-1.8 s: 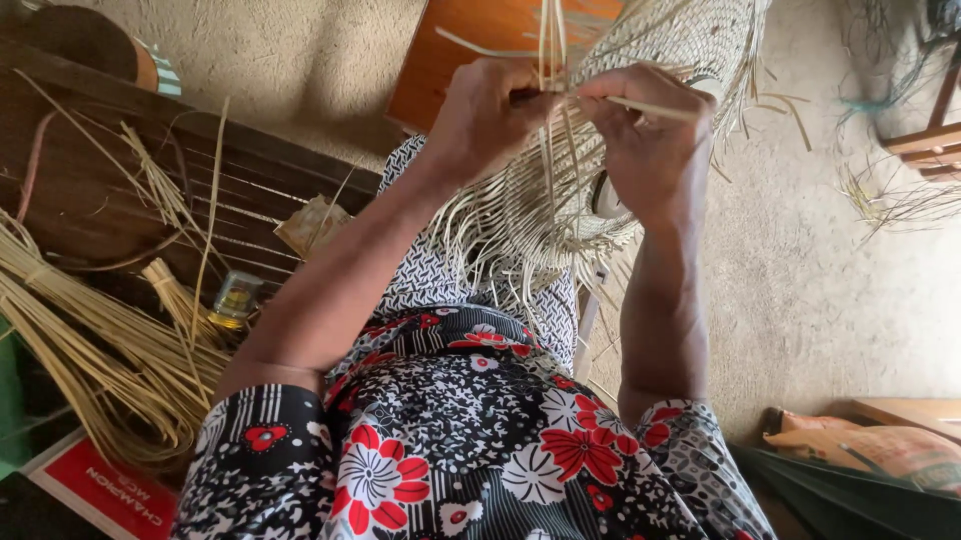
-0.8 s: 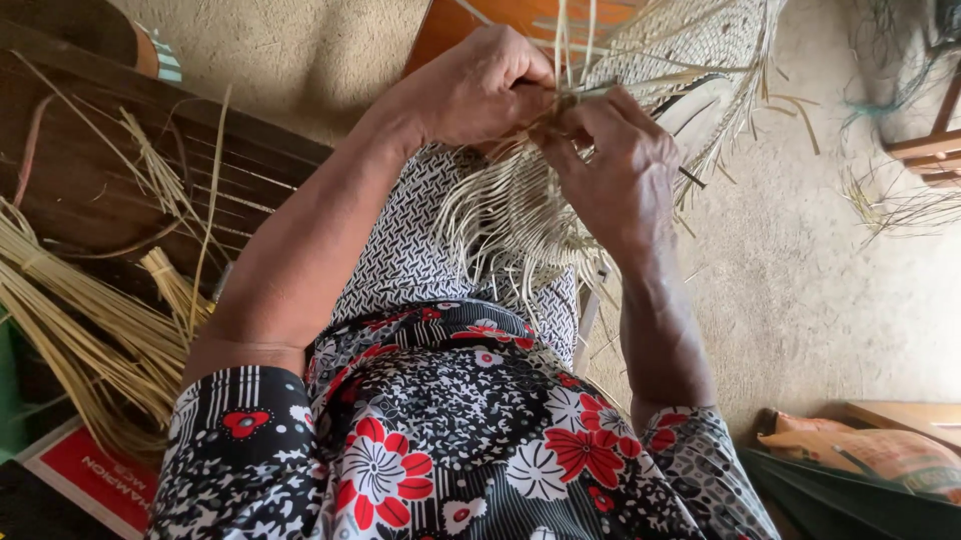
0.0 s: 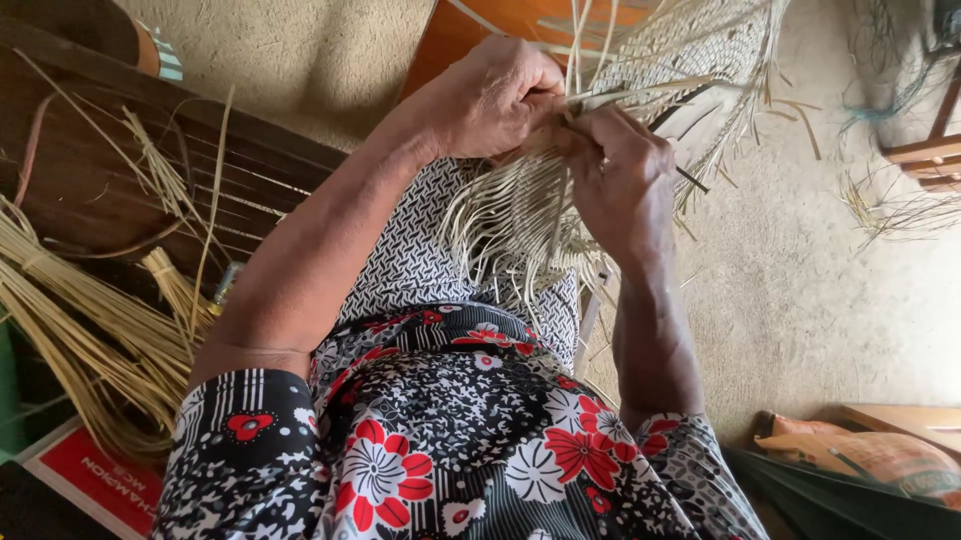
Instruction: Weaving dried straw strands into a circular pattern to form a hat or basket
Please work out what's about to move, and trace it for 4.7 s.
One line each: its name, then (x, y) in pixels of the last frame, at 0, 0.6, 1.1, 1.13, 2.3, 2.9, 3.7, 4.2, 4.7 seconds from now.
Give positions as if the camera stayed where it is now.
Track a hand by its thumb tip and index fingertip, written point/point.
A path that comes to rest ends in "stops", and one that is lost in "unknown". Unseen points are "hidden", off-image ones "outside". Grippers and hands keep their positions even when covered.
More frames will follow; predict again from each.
partly woven straw hat on a round form: (646, 112) (658, 124) (657, 117) (653, 118) (645, 118) (661, 115) (629, 128) (631, 131) (631, 137)
left hand: (545, 112)/(510, 115) (555, 103)/(576, 107) (566, 110)/(563, 116) (568, 108)/(569, 111) (580, 86)/(552, 105) (562, 140)/(532, 177) (533, 177)/(506, 194) (527, 181)/(538, 168) (521, 191)/(518, 201)
right hand: (564, 124)/(564, 143) (577, 83)/(577, 63) (597, 64)/(598, 87) (596, 63)/(596, 77) (729, 149)/(733, 146) (701, 163)/(670, 199) (544, 187)/(539, 189) (538, 191)/(549, 195) (523, 234)/(527, 245)

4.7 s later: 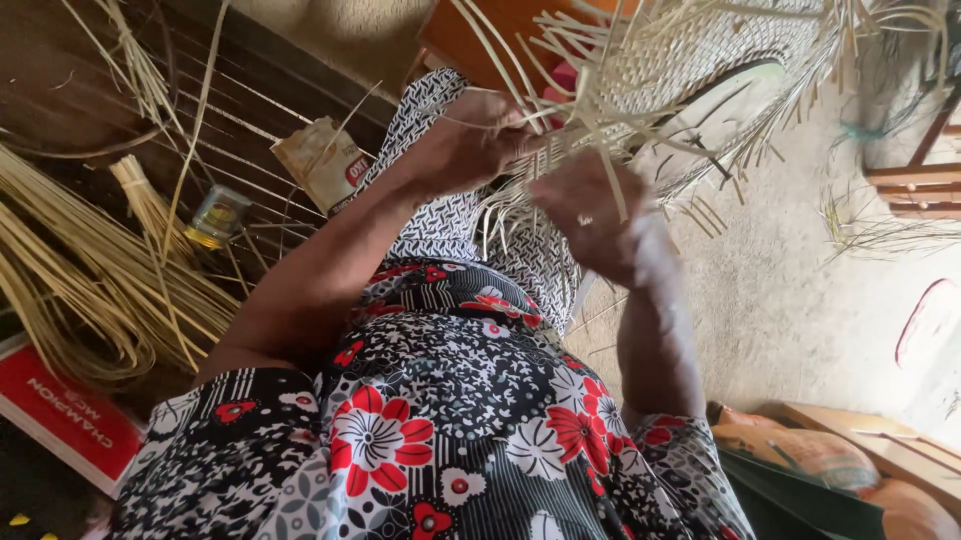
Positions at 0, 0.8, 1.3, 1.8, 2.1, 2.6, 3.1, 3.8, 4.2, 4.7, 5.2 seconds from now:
left hand: (534, 143)/(528, 154) (535, 141)/(536, 157) (537, 145)/(517, 159) (530, 145)/(521, 162) (541, 140)/(523, 159) (525, 140)/(511, 162) (535, 135)/(536, 147) (539, 133)/(531, 149) (540, 136)/(553, 132) (543, 128)/(536, 136) (543, 121)/(533, 104)
right hand: (537, 189)/(539, 202) (561, 174)/(547, 166) (545, 164)/(554, 171) (601, 103)/(606, 137) (779, 63)/(760, 75) (550, 99)/(541, 108) (546, 127)/(548, 138) (556, 92)/(564, 120) (547, 94)/(561, 123) (563, 134)/(552, 143) (557, 103)/(557, 109)

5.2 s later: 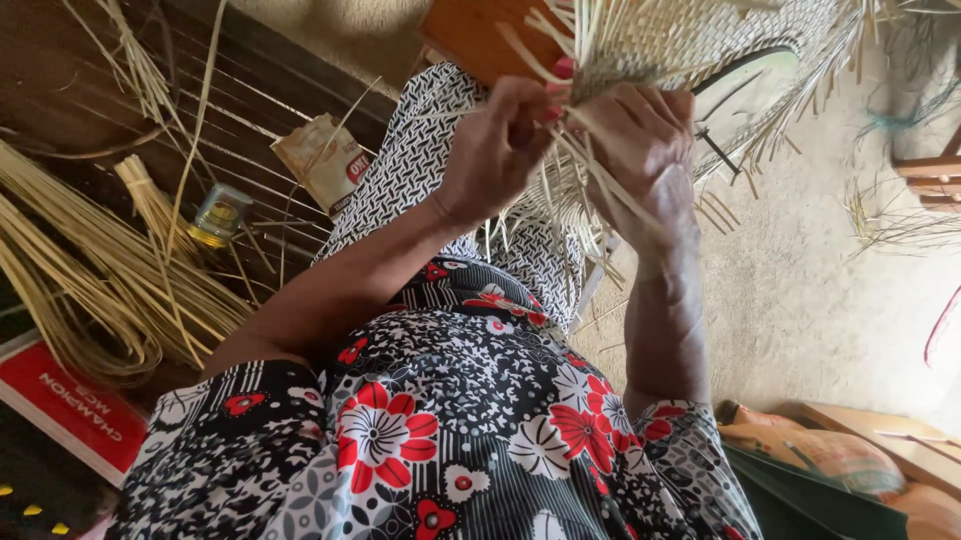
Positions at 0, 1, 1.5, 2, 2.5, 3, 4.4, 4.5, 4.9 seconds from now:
left hand: (551, 122)/(541, 106) (545, 148)/(517, 160) (547, 138)/(559, 140) (548, 131)/(568, 124) (560, 126)/(577, 117) (558, 123)/(562, 114) (549, 135)/(511, 149) (548, 126)/(527, 146) (537, 127)/(545, 136)
right hand: (565, 105)/(565, 111) (596, 111)/(603, 136) (547, 102)/(547, 104) (558, 110)/(575, 76) (572, 92)/(580, 105) (577, 117)/(567, 101) (609, 92)/(614, 121) (615, 72)/(626, 108) (579, 81)/(565, 92)

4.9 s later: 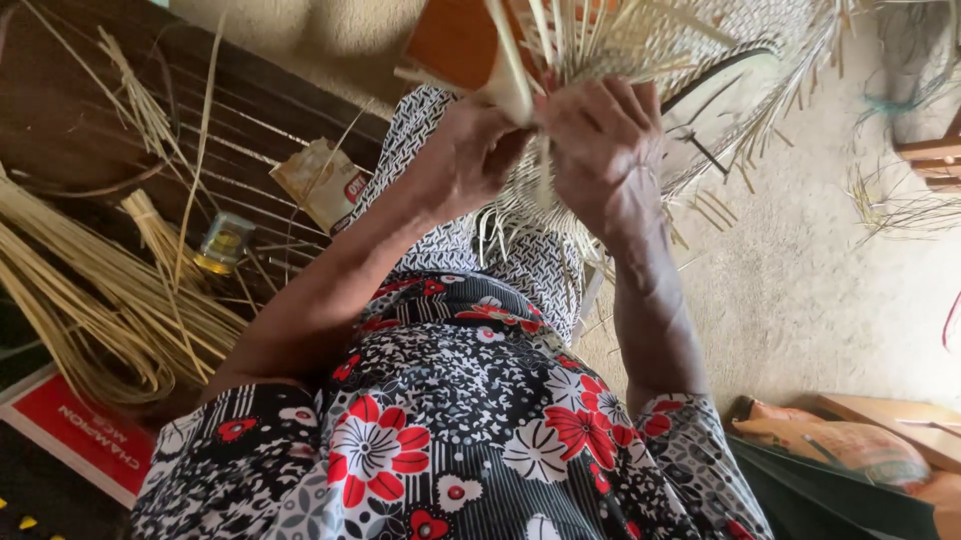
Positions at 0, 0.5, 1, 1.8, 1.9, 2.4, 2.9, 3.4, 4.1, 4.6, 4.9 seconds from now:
left hand: (518, 140)/(527, 148) (533, 134)/(549, 129) (537, 127)/(552, 128) (537, 116)/(510, 149) (542, 135)/(503, 155) (529, 128)/(535, 137) (537, 146)/(543, 146) (526, 131)/(511, 152) (535, 135)/(528, 147) (535, 141)/(548, 141) (545, 126)/(540, 139)
right hand: (553, 94)/(541, 105) (542, 109)/(550, 92) (548, 99)/(567, 94) (493, 167)/(553, 171) (490, 173)/(506, 181) (520, 159)/(553, 170) (524, 150)/(547, 141) (639, 75)/(622, 71) (547, 112)/(551, 126) (548, 92)/(560, 117) (563, 123)/(568, 143)

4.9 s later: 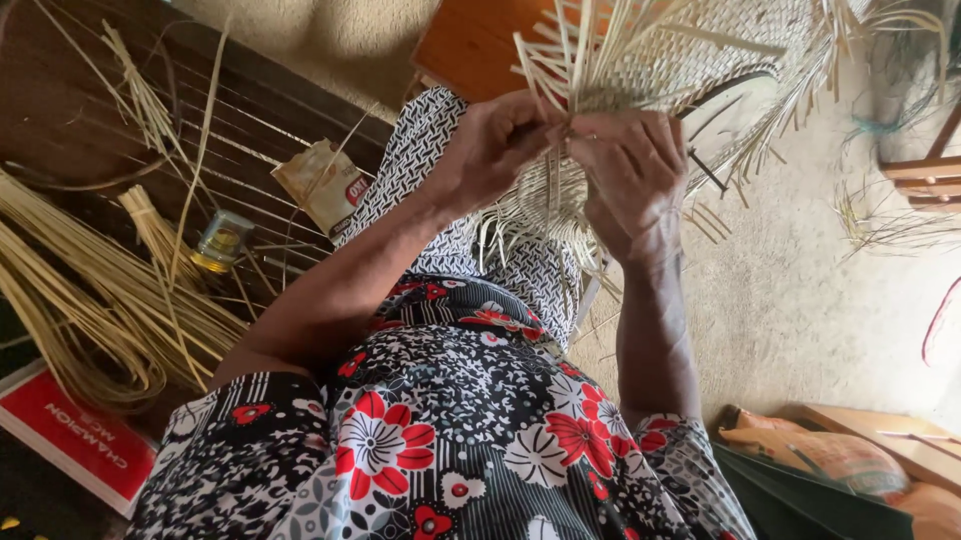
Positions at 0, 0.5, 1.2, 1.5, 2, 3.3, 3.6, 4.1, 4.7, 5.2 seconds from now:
left hand: (556, 133)/(550, 146) (558, 128)/(559, 131) (555, 146)/(524, 158) (538, 145)/(550, 156) (543, 126)/(534, 145) (558, 128)/(580, 120) (563, 121)/(555, 131) (562, 120)/(548, 135) (539, 142)/(552, 139) (545, 126)/(547, 129)
right hand: (574, 131)/(578, 151) (569, 137)/(558, 143) (494, 170)/(495, 175) (562, 152)/(573, 176) (661, 73)/(651, 108) (576, 98)/(592, 65) (578, 128)/(562, 130) (577, 125)/(574, 149) (573, 153)/(573, 166) (570, 105)/(564, 96)

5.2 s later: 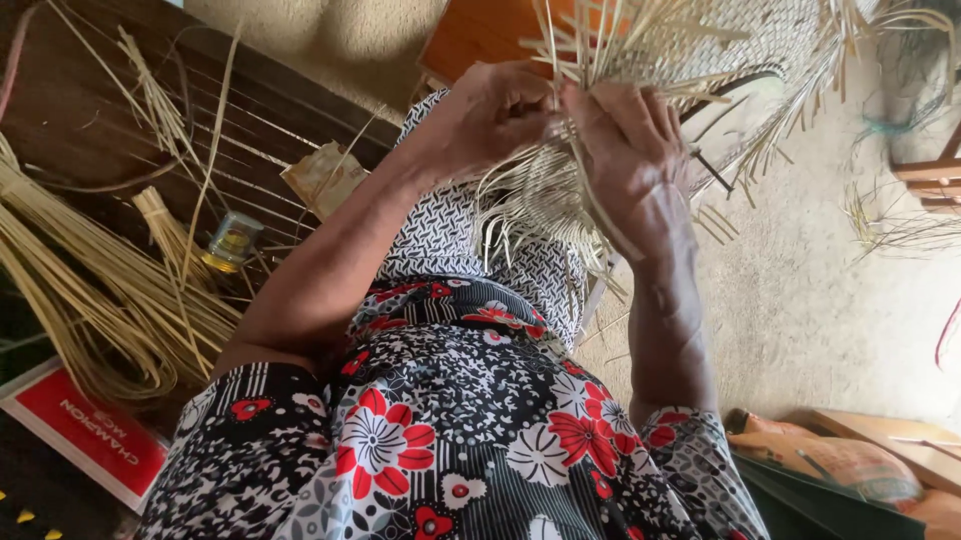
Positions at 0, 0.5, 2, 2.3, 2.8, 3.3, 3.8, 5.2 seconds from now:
left hand: (548, 125)/(550, 129) (557, 115)/(555, 126) (564, 113)/(560, 113) (569, 134)/(535, 144) (544, 124)/(557, 140) (550, 109)/(546, 125) (565, 112)/(557, 122) (572, 92)/(561, 121)
right hand: (574, 104)/(567, 95) (566, 108)/(571, 127) (588, 105)/(598, 121) (486, 163)/(475, 151) (597, 119)/(596, 147) (574, 89)/(586, 69) (586, 70)/(589, 100) (593, 98)/(590, 117)

